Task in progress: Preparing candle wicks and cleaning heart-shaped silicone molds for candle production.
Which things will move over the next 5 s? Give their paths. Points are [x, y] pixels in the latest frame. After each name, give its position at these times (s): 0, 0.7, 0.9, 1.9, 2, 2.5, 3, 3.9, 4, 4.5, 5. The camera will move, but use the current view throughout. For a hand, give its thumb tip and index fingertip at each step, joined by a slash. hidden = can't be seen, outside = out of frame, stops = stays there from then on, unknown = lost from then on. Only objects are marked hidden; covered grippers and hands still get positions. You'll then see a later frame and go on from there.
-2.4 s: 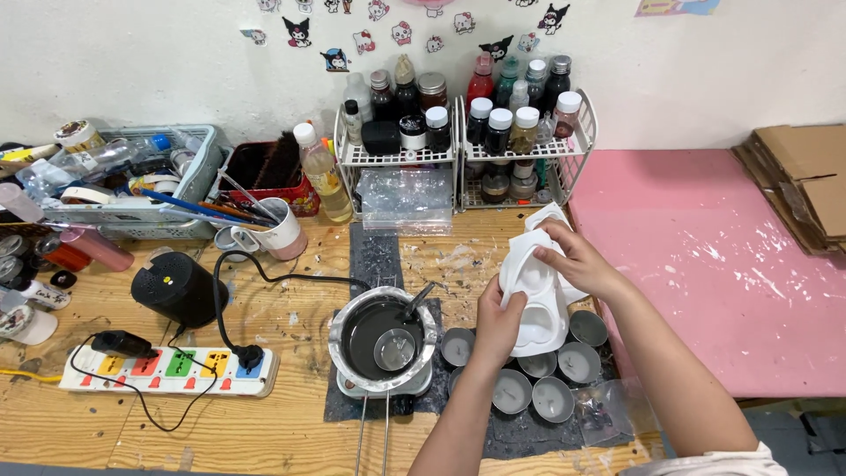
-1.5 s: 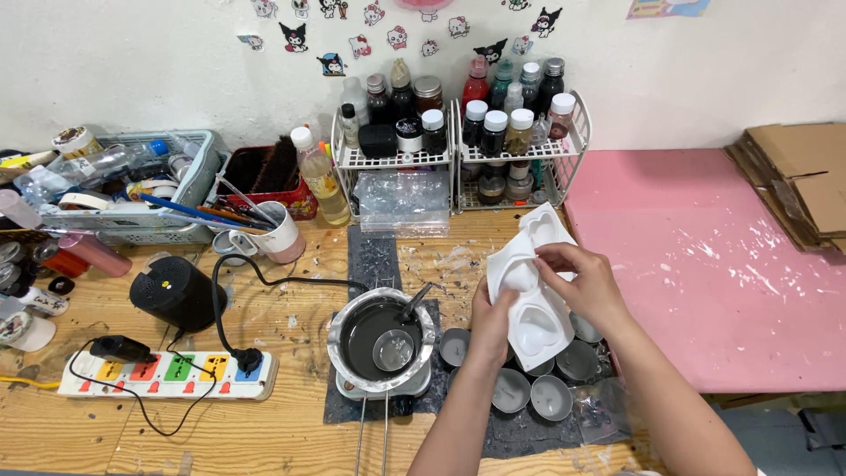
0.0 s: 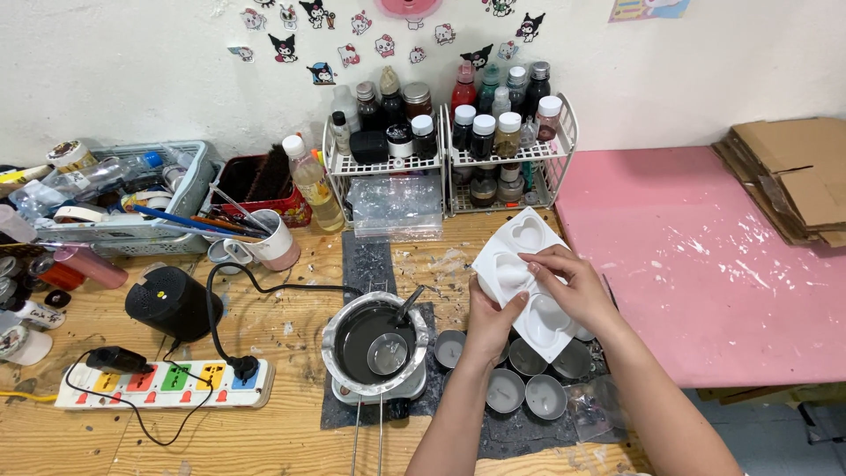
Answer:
white silicone heart mold: [527, 282] [525, 278] [527, 277] [524, 271] [523, 271] [522, 268] [535, 272] [517, 271] [525, 269] [523, 270] [525, 252]
left hand: [526, 294]/[497, 268] [524, 291]/[496, 264] [527, 292]/[502, 264] [524, 294]/[502, 265] [523, 294]/[499, 267] [522, 298]/[511, 269] [503, 282]/[501, 258] [501, 292]/[494, 280] [472, 282]/[461, 264] [492, 281]/[469, 250] [464, 267]/[453, 247]
right hand: [534, 270]/[521, 257] [527, 294]/[521, 266] [528, 294]/[525, 265] [522, 290]/[527, 264] [521, 289]/[528, 272] [525, 286]/[528, 275] [451, 289]/[446, 281] [392, 335]/[383, 317] [426, 301]/[415, 280] [543, 245]/[556, 229] [573, 221]/[574, 218]

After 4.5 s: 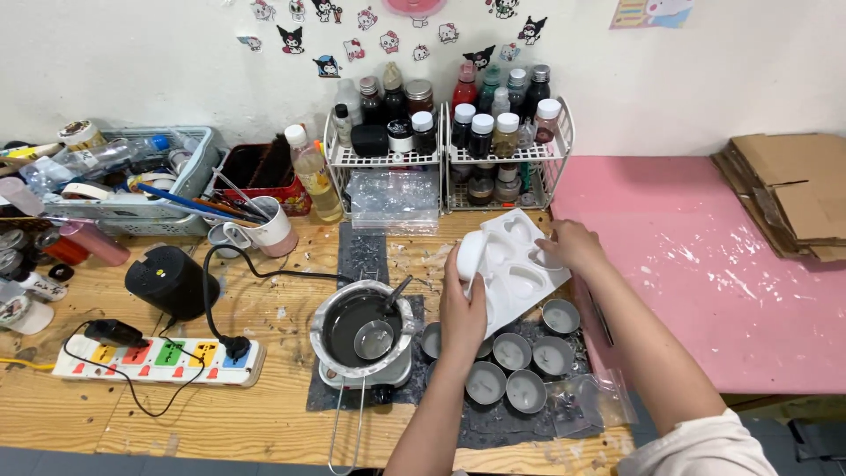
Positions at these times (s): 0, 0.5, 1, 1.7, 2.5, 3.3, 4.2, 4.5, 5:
white silicone heart mold: [512, 268] [514, 250] [543, 241] [490, 246] [484, 248] [476, 252] stops
metal tweezers: [600, 316] [600, 316] [600, 316] [600, 316] hidden hidden [573, 258] [557, 263] [531, 271]
left hand: [478, 277]/[456, 244] [451, 261]/[442, 241] [456, 246]/[438, 221] [506, 269]/[506, 251] [519, 272]/[519, 259] [505, 274]/[498, 268] [509, 287]/[501, 281] stops
right hand: [535, 246]/[548, 231] [564, 222]/[566, 220] [626, 223]/[626, 227] [540, 232]/[549, 227] [544, 236]/[546, 232] [537, 249]/[537, 235] [570, 262]/[570, 262] [542, 274]/[537, 251] [543, 275]/[544, 271]

